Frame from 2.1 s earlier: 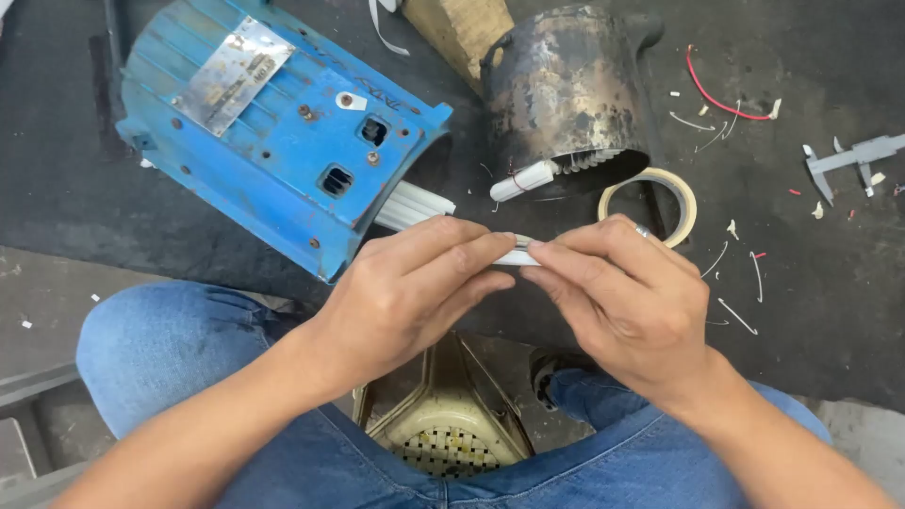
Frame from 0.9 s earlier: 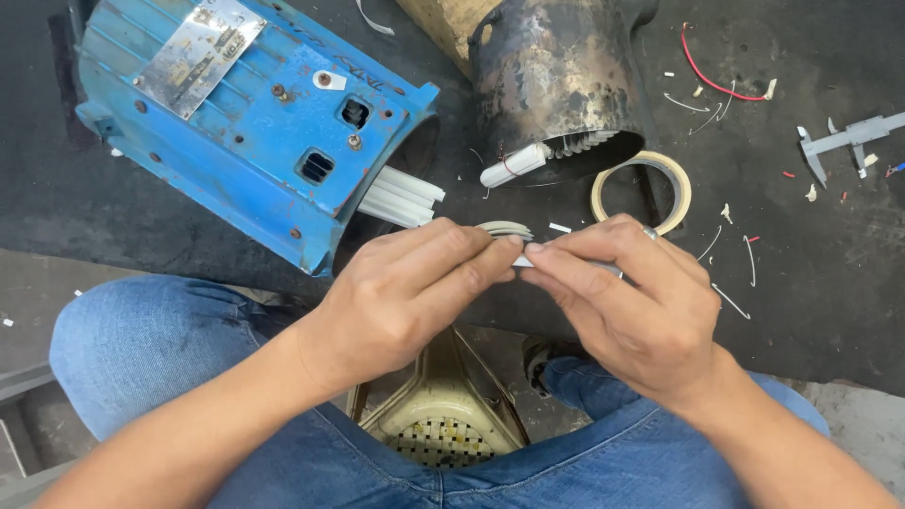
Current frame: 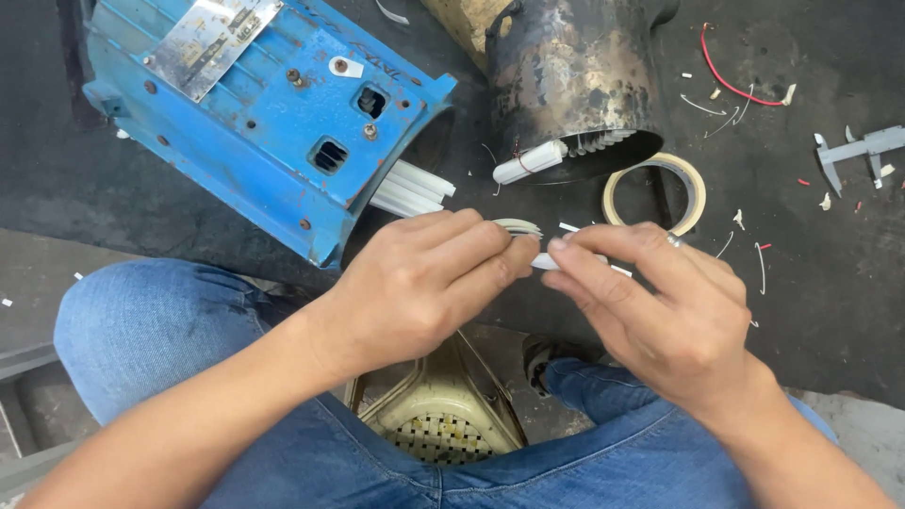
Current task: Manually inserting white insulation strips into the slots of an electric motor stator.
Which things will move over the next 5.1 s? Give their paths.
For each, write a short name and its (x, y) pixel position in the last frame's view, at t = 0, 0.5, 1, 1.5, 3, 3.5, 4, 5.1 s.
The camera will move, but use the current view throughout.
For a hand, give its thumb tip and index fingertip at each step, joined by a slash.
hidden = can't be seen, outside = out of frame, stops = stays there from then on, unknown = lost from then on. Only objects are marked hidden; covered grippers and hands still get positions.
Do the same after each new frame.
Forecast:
white insulation strip: (544, 262) (538, 270) (547, 266) (545, 267) (540, 262) (531, 238) (415, 211) hidden
left hand: (522, 255)/(527, 239) (524, 263)/(515, 258) (529, 263)/(532, 249) (521, 262)/(517, 249) (517, 252)/(517, 245) (521, 257)/(508, 206) (327, 90)/(317, 78) (473, 260)/(473, 231)
right hand: (551, 265)/(554, 246) (542, 269)/(551, 261) (555, 264)/(562, 251) (551, 277)/(562, 256) (538, 267)/(545, 248) (535, 242)/(543, 228) (418, 195)/(436, 202) (521, 222)/(534, 233)

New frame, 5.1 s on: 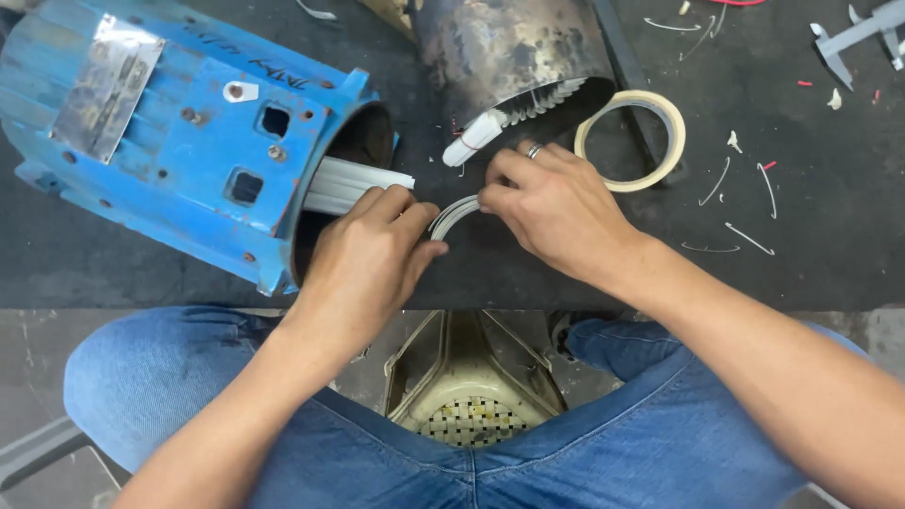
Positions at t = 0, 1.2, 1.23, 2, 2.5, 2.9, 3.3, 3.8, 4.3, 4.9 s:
white insulation strip: (454, 211) (479, 247) (478, 245) (473, 242) (487, 249) (490, 248) (489, 258) (467, 277) (480, 267) (481, 268)
left hand: (440, 246)/(435, 217) (473, 254)/(482, 255) (476, 257)/(483, 249) (467, 242)/(468, 260) (482, 251)/(484, 254) (474, 251)/(479, 254) (483, 258)/(495, 268) (489, 289)/(496, 295) (489, 272)/(491, 295) (488, 276)/(496, 290)
right hand: (481, 198)/(499, 205) (487, 261)/(483, 255) (487, 258)/(483, 254) (476, 251)/(474, 254) (488, 249)/(486, 258) (505, 253)/(497, 253) (491, 261)/(492, 266) (496, 283)/(484, 278) (491, 263)/(494, 273) (493, 267)/(494, 272)

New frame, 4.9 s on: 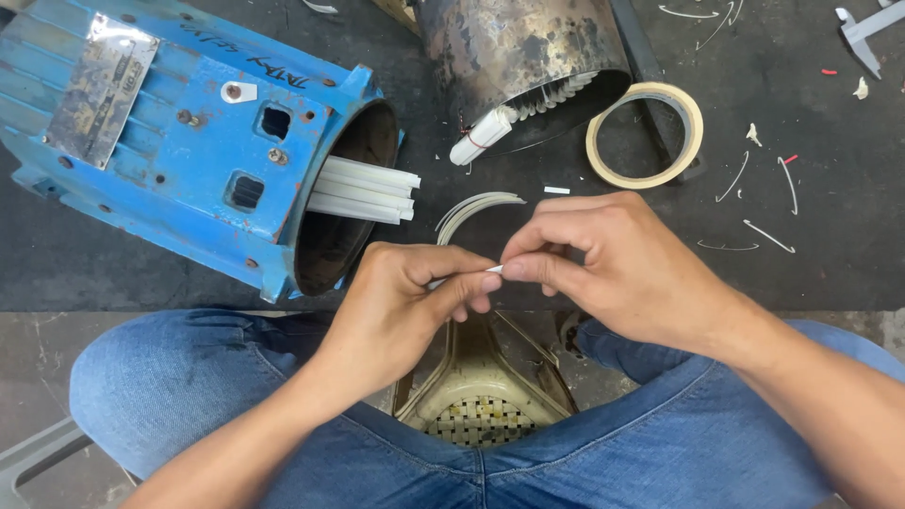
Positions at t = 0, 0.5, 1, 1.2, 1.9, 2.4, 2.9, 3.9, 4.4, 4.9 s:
white insulation strip: (489, 270) (470, 274) (491, 263) (485, 259) (494, 256) (492, 249) (520, 236) (492, 246) (488, 254) (506, 237)
left hand: (497, 280)/(505, 293) (501, 285)/(501, 259) (490, 272)/(493, 280) (490, 274)/(493, 268) (485, 269)/(500, 270) (479, 261)/(488, 265) (474, 251)/(492, 244) (486, 259)/(492, 235) (481, 262)/(485, 250) (487, 265)/(484, 226)
right hand: (502, 270)/(502, 275) (507, 269)/(505, 261) (495, 263)/(501, 269) (503, 254)/(510, 255) (514, 242)/(512, 257) (514, 234)/(524, 246) (526, 234)/(497, 217) (509, 249)/(499, 231) (502, 246)/(496, 243) (515, 241)/(522, 224)

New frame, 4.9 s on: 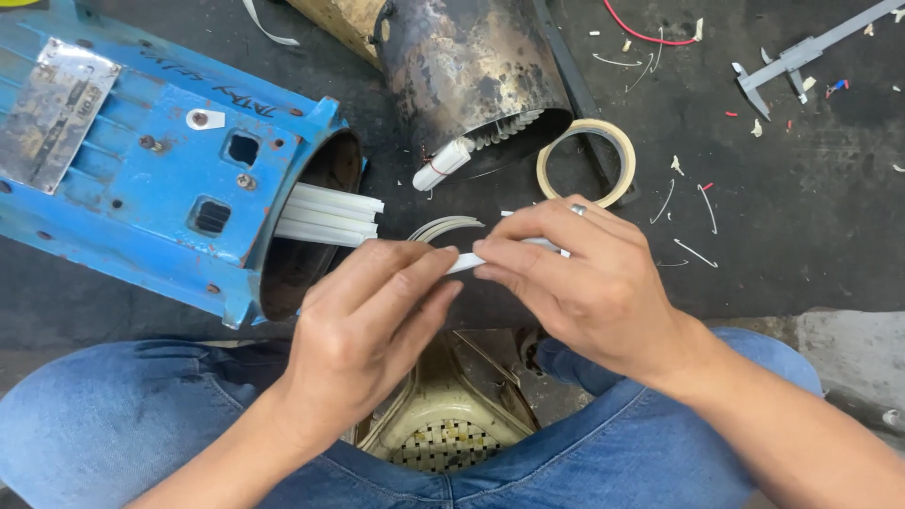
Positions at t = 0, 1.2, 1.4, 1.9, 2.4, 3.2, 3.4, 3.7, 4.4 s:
left hand: (453, 286)/(450, 250) (464, 283)/(456, 243) (461, 275)/(457, 256) (457, 276)/(450, 273) (458, 274)/(456, 255) (454, 269)/(450, 244) (445, 266)/(444, 264) (454, 266)/(441, 237) (418, 257)/(415, 251)
right hand: (478, 263)/(484, 247) (479, 266)/(483, 250) (469, 275)/(472, 259) (469, 279)/(467, 267) (469, 279)/(473, 256) (467, 275)/(470, 251) (468, 269)/(468, 256) (471, 257)/(473, 239) (477, 254)/(477, 232)

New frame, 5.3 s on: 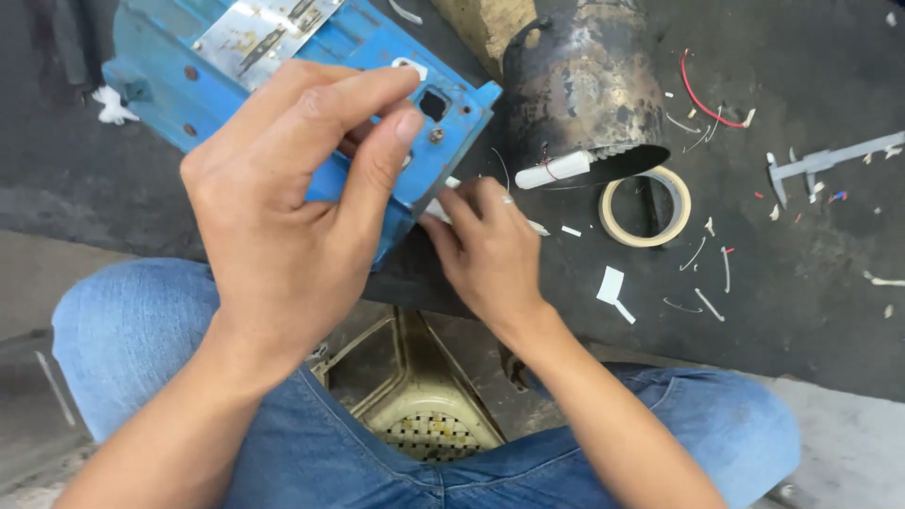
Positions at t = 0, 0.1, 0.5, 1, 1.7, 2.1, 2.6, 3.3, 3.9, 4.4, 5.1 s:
white insulation strip: hidden hidden hidden (506, 232) (562, 265) (546, 229) (576, 248) (569, 247) (606, 214) (590, 243) (583, 241)
left hand: (404, 103)/(412, 78) (389, 126)/(413, 102) (500, 283)/(510, 287) (490, 256)/(489, 257) (556, 277)/(557, 272) (571, 243)/(556, 247) (565, 246)/(567, 250) (556, 259)/(550, 241) (617, 222)/(614, 222) (600, 252)/(594, 248) (588, 247)/(586, 255)
right hand: (427, 211)/(437, 188) (463, 239)/(467, 213) (527, 247)/(539, 224) (520, 231)/(528, 234) (575, 257)/(564, 230) (564, 241)/(566, 229) (566, 252)/(575, 227) (560, 261)/(560, 225) (616, 228)/(610, 208) (595, 253)/(588, 250) (583, 251)/(579, 250)

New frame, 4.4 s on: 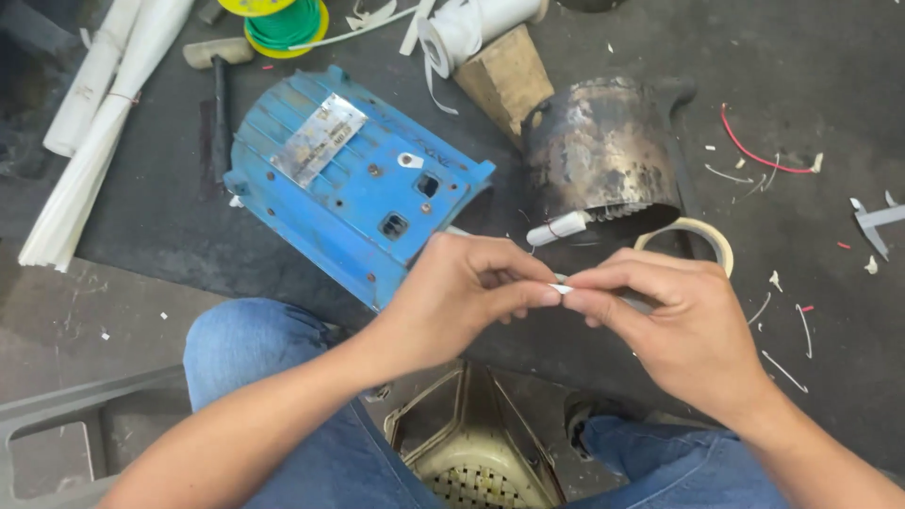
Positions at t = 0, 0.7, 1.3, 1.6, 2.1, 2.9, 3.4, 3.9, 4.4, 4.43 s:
white insulation strip: (561, 288) (556, 287) (556, 286) (555, 285) (554, 291) (557, 292) (540, 319) (560, 304) (570, 291) (570, 292)
left hand: (561, 296)/(562, 293) (557, 292)/(558, 300) (558, 296)/(558, 297) (561, 293)/(565, 292) (552, 296)/(558, 303) (530, 326)/(533, 332) (531, 328)/(522, 341) (535, 326)/(540, 326) (544, 316)/(545, 311) (544, 316)/(546, 313)
right hand: (570, 298)/(566, 296) (558, 296)/(558, 296) (562, 293)/(561, 295) (562, 291)/(562, 293) (554, 296)/(558, 298) (586, 280)/(571, 266) (552, 326)/(547, 307) (582, 296)/(577, 288) (600, 284)/(596, 269) (596, 286)/(592, 272)

